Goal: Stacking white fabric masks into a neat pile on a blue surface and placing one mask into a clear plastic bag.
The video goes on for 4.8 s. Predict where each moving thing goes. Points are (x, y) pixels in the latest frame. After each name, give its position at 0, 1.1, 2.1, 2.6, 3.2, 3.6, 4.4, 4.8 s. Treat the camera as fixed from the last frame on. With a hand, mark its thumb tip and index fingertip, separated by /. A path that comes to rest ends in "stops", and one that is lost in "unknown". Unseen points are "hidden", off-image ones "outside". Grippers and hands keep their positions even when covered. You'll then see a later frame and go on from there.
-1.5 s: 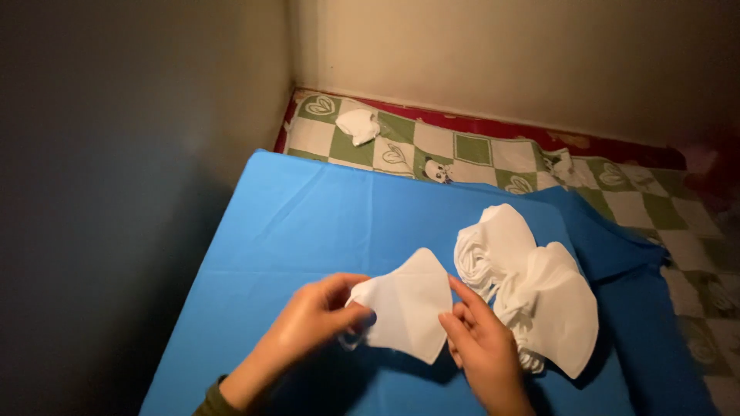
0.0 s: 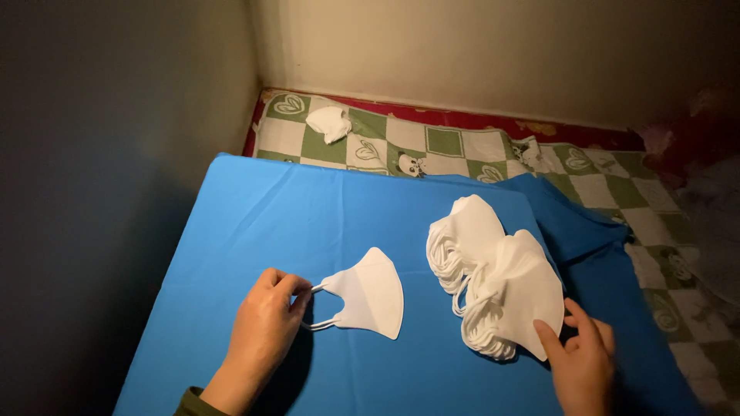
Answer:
white fabric mask: (528, 295) (522, 303) (343, 295) (337, 302) (340, 292) stops
white fabric mask: hidden hidden (523, 295) (523, 295) (523, 295) (525, 291) (528, 290) (536, 329)
left hand: (307, 296)/(308, 293) (330, 296)/(326, 274) (305, 299)/(305, 295) (308, 308)/(303, 286) (320, 368)/(320, 361) stops
right hand: (540, 327)/(569, 303) (553, 336)/(558, 324) (394, 303)/(392, 273) (396, 308)/(388, 282) (538, 326)/(571, 300) (525, 326)/(564, 295) (523, 328)/(564, 288) (559, 352)/(563, 346)

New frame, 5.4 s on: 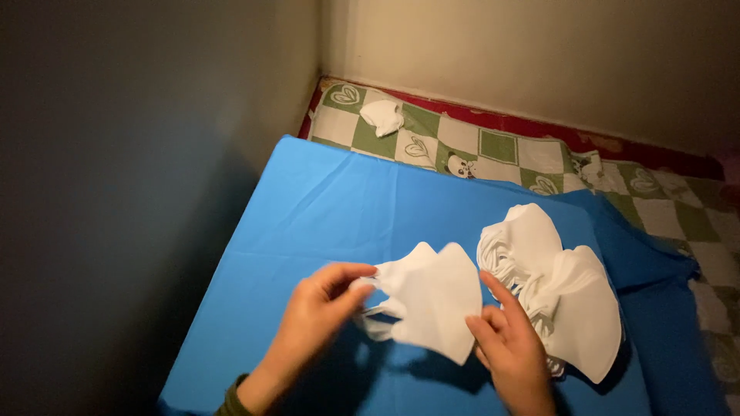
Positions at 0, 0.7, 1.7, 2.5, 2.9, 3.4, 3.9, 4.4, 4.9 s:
white fabric mask: (437, 303) (415, 284) (433, 275) (433, 275) (433, 275) (433, 275) (433, 275) hidden hidden
white fabric mask: (584, 314) (584, 314) (583, 315) (582, 312) (584, 311) (541, 360) (431, 306) (414, 289) (414, 290)
left hand: (369, 288)/(377, 275) (352, 285)/(351, 285) (387, 375)/(391, 356) (390, 381)/(390, 358) (391, 380)/(391, 358) (399, 366)/(391, 323) (363, 282)/(371, 279) (359, 284)/(360, 272) (356, 283)/(357, 271)
right hand: (471, 322)/(483, 277) (450, 309)/(431, 278) (591, 349)/(622, 324) (578, 347)/(622, 316) (578, 347)/(622, 326) (575, 385)/(581, 370) (467, 325)/(478, 279) (445, 306)/(437, 277) (455, 314)/(433, 282)

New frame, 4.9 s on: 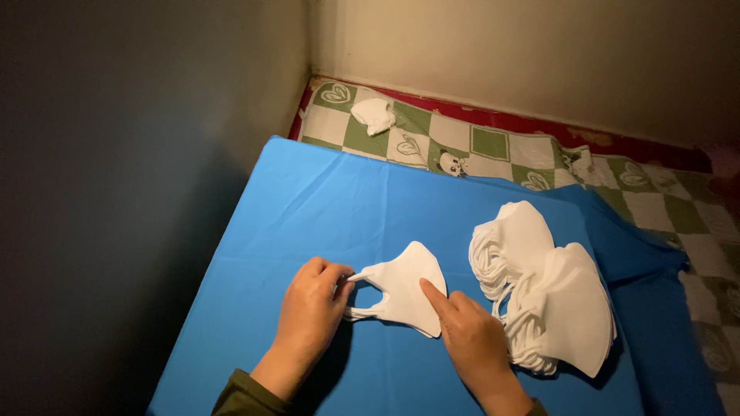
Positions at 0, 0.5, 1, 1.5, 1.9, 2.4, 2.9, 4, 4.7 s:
white fabric mask: (576, 310) (576, 310) (577, 305) (577, 306) (576, 308) (546, 343) (430, 300) (409, 288) (414, 288)
left hand: (349, 284)/(349, 272) (364, 367)/(367, 342) (381, 396)/(386, 367) (383, 397)/(387, 368) (382, 396)/(388, 369) (401, 372)/(399, 336) (363, 278)/(373, 269) (351, 284)/(354, 271) (387, 400)/(393, 376)
right hand: (450, 312)/(427, 281) (581, 342)/(597, 321) (573, 341)/(613, 311) (571, 338)/(611, 318) (574, 338)/(609, 333) (564, 380)/(598, 337) (467, 321)/(477, 279) (447, 317)/(429, 283) (580, 340)/(610, 317)

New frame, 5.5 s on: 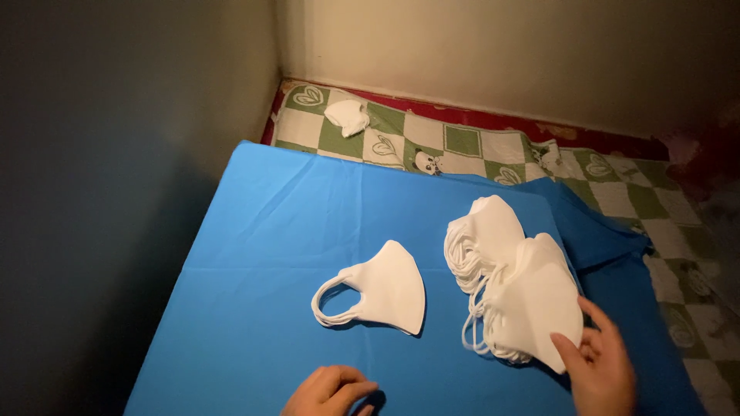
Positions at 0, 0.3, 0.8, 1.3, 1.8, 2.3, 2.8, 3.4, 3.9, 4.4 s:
white fabric mask: (541, 309) (509, 340) (398, 293) (386, 287) (386, 286) stops
white fabric mask: hidden hidden (546, 288) (546, 288) (546, 288) (546, 288) (547, 287) (544, 286) (546, 295) (497, 321)
left hand: (370, 407)/(375, 383) (386, 372)/(381, 328) (341, 277)/(348, 268) (335, 283)/(337, 273) (330, 282)/(331, 277) (346, 361)/(345, 330) (378, 403)/(382, 385) (385, 377)/(380, 387) (384, 378)/(380, 389) (406, 379)/(390, 296)
right hand: (555, 337)/(583, 300) (536, 369)/(553, 326) (441, 314)/(440, 270) (419, 302)/(418, 260) (418, 305)/(408, 277) (509, 327)/(516, 296) (552, 322)/(579, 298) (546, 321)/(572, 299) (556, 326)/(581, 295) (534, 355)/(538, 332)

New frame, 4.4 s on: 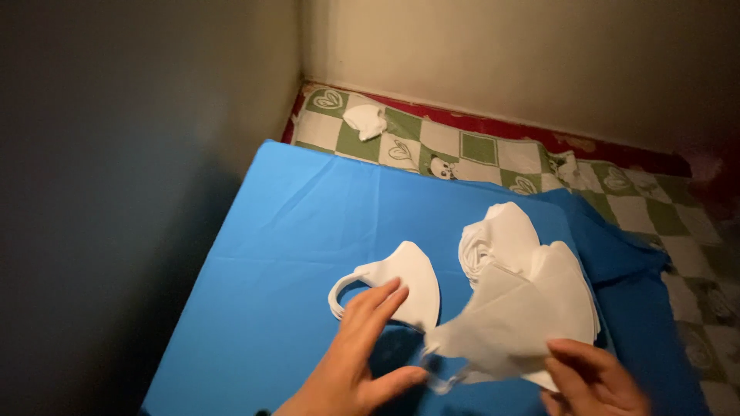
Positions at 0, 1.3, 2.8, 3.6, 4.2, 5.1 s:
white fabric mask: (509, 327) (403, 284) (412, 276) (412, 276) (412, 276) hidden
white fabric mask: hidden (559, 297) (557, 293) (548, 320) (430, 312) (403, 287)
left hand: (419, 375)/(404, 295) (347, 282)/(350, 275) (367, 381)/(369, 356) (370, 373)/(375, 353) (373, 288)/(380, 284) (345, 285)/(350, 277)
right hand: (545, 363)/(549, 340) (430, 317)/(427, 286) (555, 320)/(587, 295) (561, 339)/(588, 299) (457, 325)/(463, 284) (447, 311)/(419, 281)

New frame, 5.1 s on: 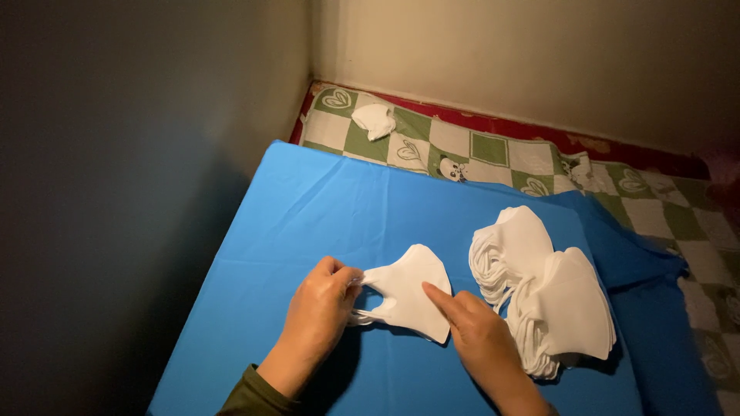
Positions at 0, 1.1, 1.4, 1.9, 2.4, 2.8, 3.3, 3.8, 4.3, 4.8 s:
white fabric mask: (575, 304) (569, 298) (568, 301) (572, 316) (465, 311) (425, 293) (416, 291) stops
left hand: (353, 287)/(358, 279) (408, 387)/(404, 393) (412, 389)/(401, 393) (412, 408)/(409, 404) (407, 316)/(412, 292) (371, 278)/(377, 270) (362, 289)/(370, 276) (356, 279)/(360, 275) (359, 308)/(349, 267) (388, 399)/(397, 378)
right hand: (457, 315)/(428, 284) (570, 328)/(600, 303) (568, 327)/(594, 311) (600, 342)/(616, 306) (500, 330)/(517, 289) (459, 313)/(469, 277) (444, 309)/(446, 277) (440, 313)/(432, 287) (481, 327)/(483, 294) (569, 321)/(598, 299)

